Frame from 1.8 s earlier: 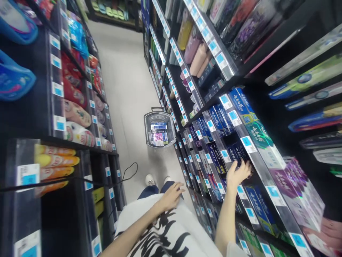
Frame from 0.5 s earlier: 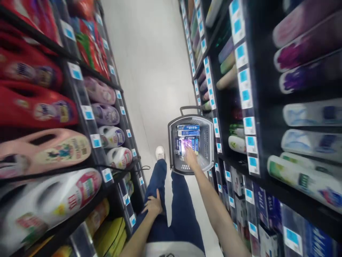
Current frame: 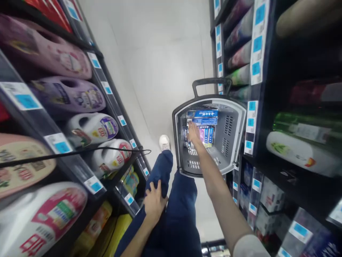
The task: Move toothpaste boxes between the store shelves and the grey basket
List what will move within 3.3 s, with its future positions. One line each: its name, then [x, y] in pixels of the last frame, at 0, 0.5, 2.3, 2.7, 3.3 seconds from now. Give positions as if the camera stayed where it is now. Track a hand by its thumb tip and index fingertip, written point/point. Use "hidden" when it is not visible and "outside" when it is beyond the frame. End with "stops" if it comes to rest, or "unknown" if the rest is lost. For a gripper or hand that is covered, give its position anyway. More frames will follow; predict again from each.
blue toothpaste box: [204, 121] [203, 123] outside outside outside
left hand: [164, 194]/[160, 180] [165, 186]/[161, 177] outside/[223, 250] outside outside
right hand: [190, 132]/[189, 122] [188, 133]/[185, 129] unknown

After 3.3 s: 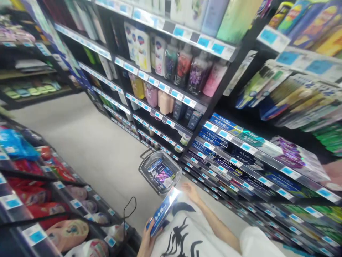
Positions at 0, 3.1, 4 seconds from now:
blue toothpaste box: [165, 211] [192, 203] [196, 208]
left hand: [152, 217]/[153, 216] [183, 205]/[179, 202] [179, 204]/[180, 201]
right hand: [181, 188]/[182, 184] [227, 165]/[226, 158] [208, 194]/[206, 196]

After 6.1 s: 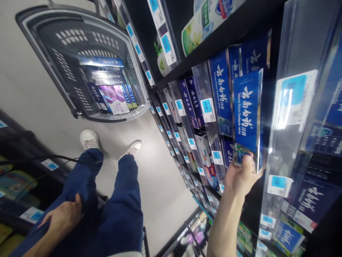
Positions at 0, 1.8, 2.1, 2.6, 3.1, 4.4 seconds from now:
blue toothpaste box: [248, 120] [255, 76] [253, 78] [254, 70] [254, 70] hidden
right hand: [246, 155]/[261, 149] [253, 110]/[253, 121] [252, 111]/[253, 122] [244, 128]/[260, 127] [186, 139]/[216, 138] [90, 61]/[91, 50]

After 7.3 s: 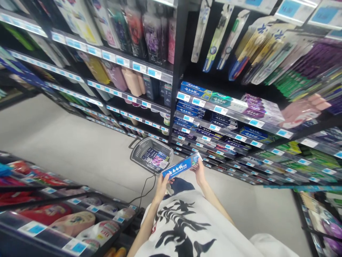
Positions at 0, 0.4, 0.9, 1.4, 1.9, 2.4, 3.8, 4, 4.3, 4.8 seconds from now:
blue toothpaste box: [181, 166] [178, 166] [182, 167] [185, 172] [188, 173] [189, 172] [176, 177] [175, 176] [175, 173] [179, 162]
left hand: [168, 173]/[169, 171] [164, 172]/[164, 168] [172, 179]/[168, 170] [171, 180]/[173, 172] [172, 182]/[174, 173] [173, 181]/[174, 171] [153, 168]/[159, 167] [151, 167]/[158, 168] [155, 169]/[154, 161] [162, 166]/[159, 154]
right hand: [199, 159]/[194, 161] [195, 159]/[194, 161] [197, 159]/[198, 156] [201, 162]/[203, 160] [205, 167]/[207, 162] [207, 160]/[205, 160] [191, 170]/[194, 178] [190, 169]/[192, 176] [192, 167]/[188, 171] [194, 161]/[188, 157]

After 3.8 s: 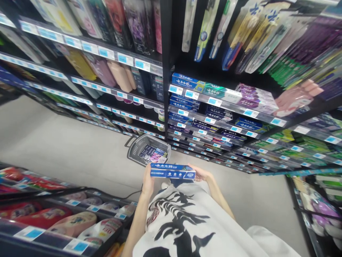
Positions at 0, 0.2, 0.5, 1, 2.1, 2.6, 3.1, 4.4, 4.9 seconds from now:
blue toothpaste box: [173, 171] [172, 171] [172, 167] [175, 157] [190, 120] [187, 118] [185, 115] hidden [181, 112]
left hand: [149, 164]/[155, 163] [147, 164]/[154, 164] [150, 165]/[150, 158] [158, 161]/[153, 150] [186, 146]/[185, 146] [187, 144]/[187, 145] stops
right hand: [188, 164]/[191, 172] [187, 163]/[190, 169] [188, 161]/[185, 165] [190, 155]/[185, 151] [197, 125]/[198, 122] [194, 122]/[194, 123] [189, 119]/[191, 124] unknown

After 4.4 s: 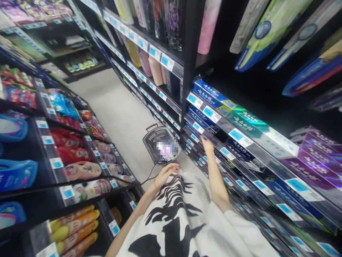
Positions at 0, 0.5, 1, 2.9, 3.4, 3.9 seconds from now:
left hand: [177, 167]/[179, 166] [177, 169]/[179, 167] [175, 171]/[177, 169] [144, 160]/[146, 160] unknown

